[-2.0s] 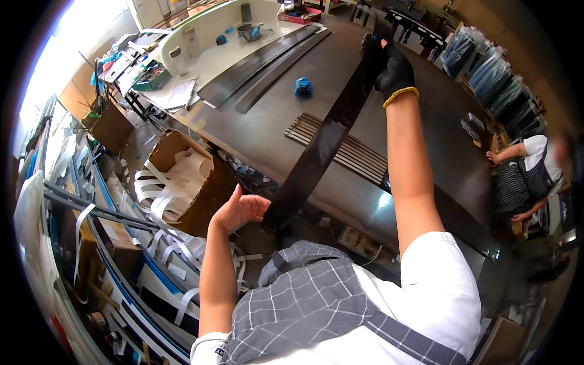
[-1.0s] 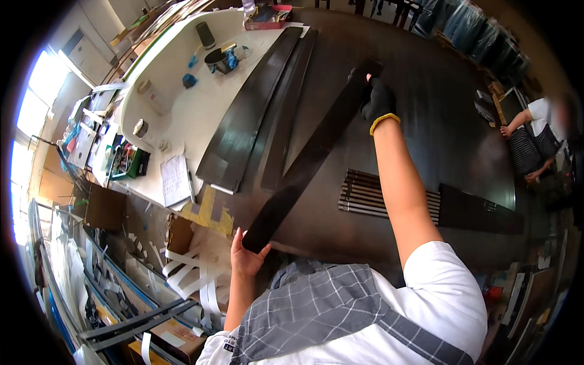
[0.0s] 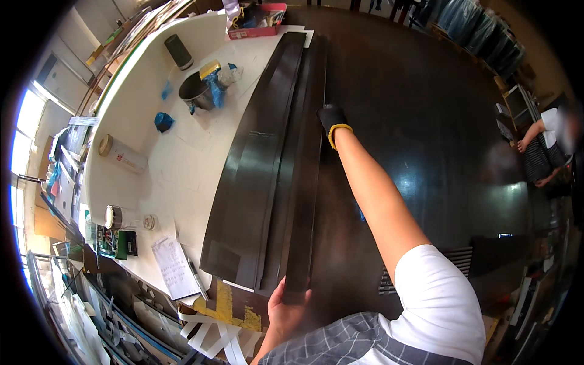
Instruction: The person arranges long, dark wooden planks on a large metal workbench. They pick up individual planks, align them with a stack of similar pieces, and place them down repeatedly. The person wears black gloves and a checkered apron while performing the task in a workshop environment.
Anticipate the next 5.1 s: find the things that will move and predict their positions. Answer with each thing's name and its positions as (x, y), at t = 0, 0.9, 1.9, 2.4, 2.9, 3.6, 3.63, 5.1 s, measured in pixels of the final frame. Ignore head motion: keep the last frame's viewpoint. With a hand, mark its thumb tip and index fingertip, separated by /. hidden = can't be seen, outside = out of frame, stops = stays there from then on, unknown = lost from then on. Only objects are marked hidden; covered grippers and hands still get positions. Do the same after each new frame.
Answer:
long dark plank: (309, 155) (305, 179) (312, 164) stops
dark strip with metal rod: (476, 271) (476, 271) (476, 271) (476, 271) (470, 266) (442, 286) (460, 297) (482, 286)
left hand: (278, 284)/(288, 275) (278, 296)/(289, 287) (305, 266)/(274, 249) (317, 261)/(302, 253) (340, 258)/(331, 260) (276, 284)/(270, 285) (279, 286)/(271, 286) (337, 308)/(335, 305)
right hand: (318, 113)/(320, 112) (319, 247)/(322, 229) (316, 270)/(328, 244) (424, 314)/(429, 305) (437, 272)/(436, 269) (423, 322)/(431, 314) (433, 317)/(442, 310) (508, 267)/(513, 265)

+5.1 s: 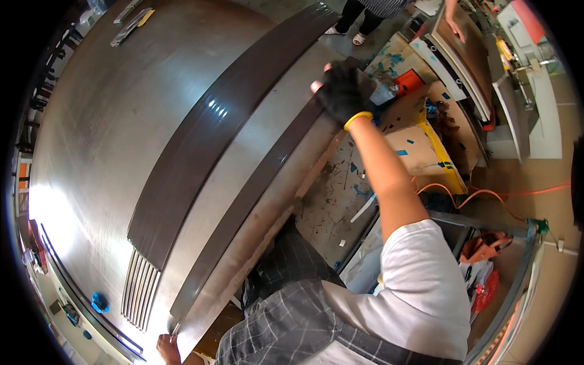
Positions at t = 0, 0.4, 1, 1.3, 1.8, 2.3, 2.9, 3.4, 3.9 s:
dark strip with metal rod: (235, 212) (223, 230) (188, 287) (193, 278) (232, 225) (203, 268) (190, 294) (191, 287) (199, 271)
left hand: (174, 337)/(170, 338) (169, 338)/(167, 340) (178, 323)/(170, 324) (177, 324)/(168, 326) (177, 341)/(168, 342) (176, 338)/(170, 339) (184, 326)/(178, 331) (184, 319)/(178, 323) (182, 316)/(176, 321)
right hand: (318, 84)/(330, 69) (339, 58)/(353, 44) (187, 327)/(165, 303) (189, 268)/(185, 236) (319, 72)/(337, 54) (312, 85)/(315, 59) (196, 329)/(166, 309) (183, 316)/(173, 310) (188, 292)/(187, 286)

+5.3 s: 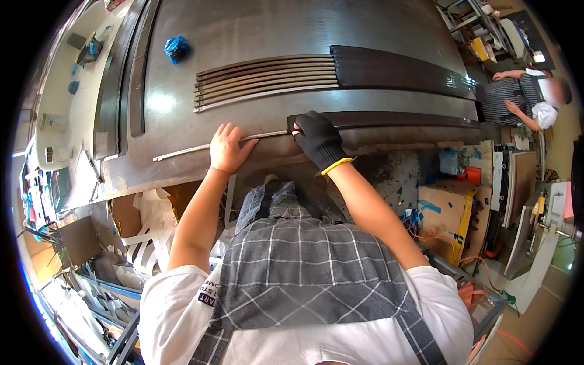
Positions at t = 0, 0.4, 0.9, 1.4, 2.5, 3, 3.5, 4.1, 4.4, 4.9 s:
dark strip with metal rod: (342, 120) (343, 120) (377, 118) (429, 116) (429, 116) hidden hidden hidden hidden hidden
dark strip with metal rod: hidden hidden hidden hidden (364, 95) (340, 120) (346, 121) (359, 120) (387, 123) (377, 123)
pinkish clear film strip: hidden (294, 122) (430, 181) (312, 173) (136, 154) stops
left hand: (252, 141)/(241, 139) (219, 147)/(211, 144) (236, 147)/(226, 144) (347, 148)/(352, 147) (260, 118)/(247, 115) (229, 148)/(219, 140) (245, 146)/(236, 142) (223, 148)/(215, 146) (197, 162)/(192, 157) (195, 161)/(191, 155)
right hand: (299, 133)/(302, 127) (302, 119)/(305, 117) (374, 243)/(375, 247) (327, 182)/(322, 180) (301, 101)/(302, 101) (382, 115)/(395, 107) (281, 142)/(303, 111) (416, 113)/(433, 109) (459, 114)/(468, 116) (459, 115)/(470, 110)

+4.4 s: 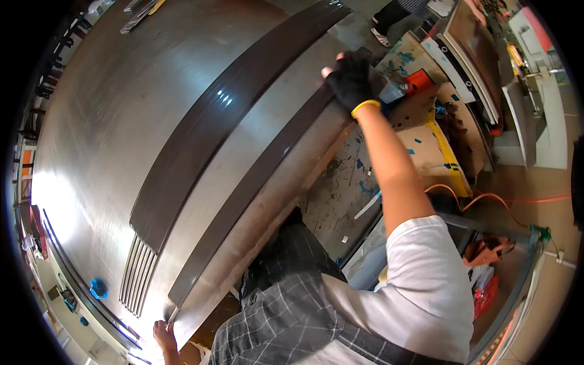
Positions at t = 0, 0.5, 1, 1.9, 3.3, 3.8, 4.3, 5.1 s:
dark strip with metal rod: (235, 205) (211, 228) (168, 308) (215, 224) (164, 315) (172, 303) stops
left hand: (172, 326)/(167, 326) (170, 327)/(165, 327) (177, 312)/(169, 314) (175, 327)/(165, 326) (179, 305)/(173, 310) stops
right hand: (325, 70)/(342, 55) (328, 67)/(339, 44) (180, 298)/(162, 275) (310, 80)/(323, 55) (174, 321)/(153, 309) (188, 277)/(188, 270) (185, 274)/(187, 266) (186, 276)/(188, 272)

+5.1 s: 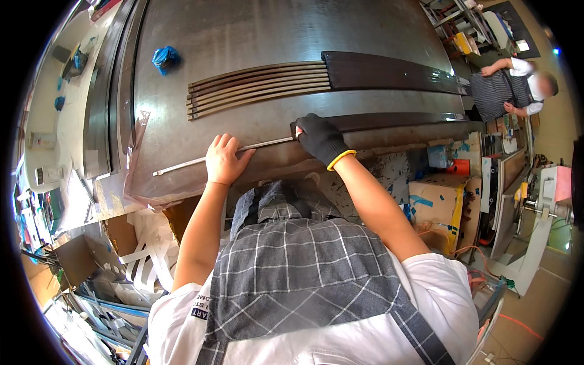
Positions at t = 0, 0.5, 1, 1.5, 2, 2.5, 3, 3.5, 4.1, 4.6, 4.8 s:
dark strip with metal rod: (345, 122) (365, 122) (396, 121) (433, 116) (433, 116) (433, 116) hidden hidden hidden hidden hidden
dark strip with metal rod: hidden hidden hidden hidden (354, 86) (358, 97) (332, 117) (332, 120) (346, 115) (384, 116) (379, 116)
pinkish clear film strip: (296, 129) (397, 163) (370, 159) (317, 154) (163, 152) stops
left hand: (251, 150)/(237, 150) (230, 154)/(222, 150) (265, 139)/(255, 136) (301, 162)/(301, 185) (204, 113)/(199, 99) (262, 123)/(251, 121) (237, 144)/(228, 138) (250, 143)/(240, 140) (230, 146)/(221, 145) (198, 162)/(192, 159) (202, 159)/(194, 154)
right hand: (300, 132)/(302, 131) (384, 221)/(386, 224) (336, 229)/(337, 227) (356, 144)/(352, 149) (294, 103)/(299, 97) (296, 109)/(295, 108) (357, 122)/(373, 109) (276, 138)/(296, 111) (398, 107)/(414, 100) (460, 111)/(463, 114) (457, 111)/(467, 109)

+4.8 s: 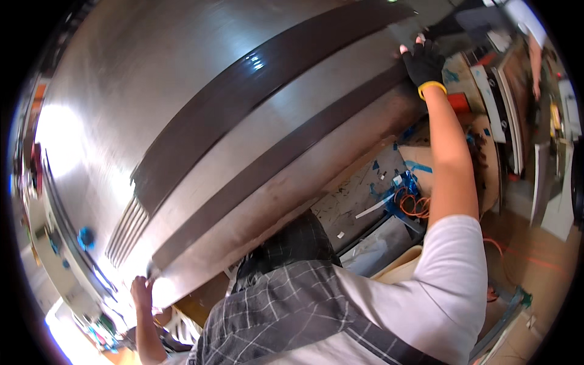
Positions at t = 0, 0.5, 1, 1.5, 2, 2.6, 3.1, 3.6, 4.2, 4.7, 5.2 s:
dark strip with metal rod: (233, 190) (201, 216) (202, 219) (226, 210) (224, 211) (191, 231) (188, 233) (192, 227) (192, 226) (193, 226) (198, 221)
left hand: (151, 283)/(145, 282) (168, 262)/(158, 263) (167, 269)/(156, 270) (156, 296)/(148, 296) (157, 297)/(149, 298) (167, 269)/(159, 272) (170, 264)/(162, 269) stops
right hand: (403, 49)/(420, 37) (204, 215)/(189, 184) (187, 211)/(189, 176) (360, 62)/(381, 42) (386, 44)/(402, 23) (170, 279)/(146, 252) (170, 245)/(169, 242) (181, 242)/(184, 234) stops

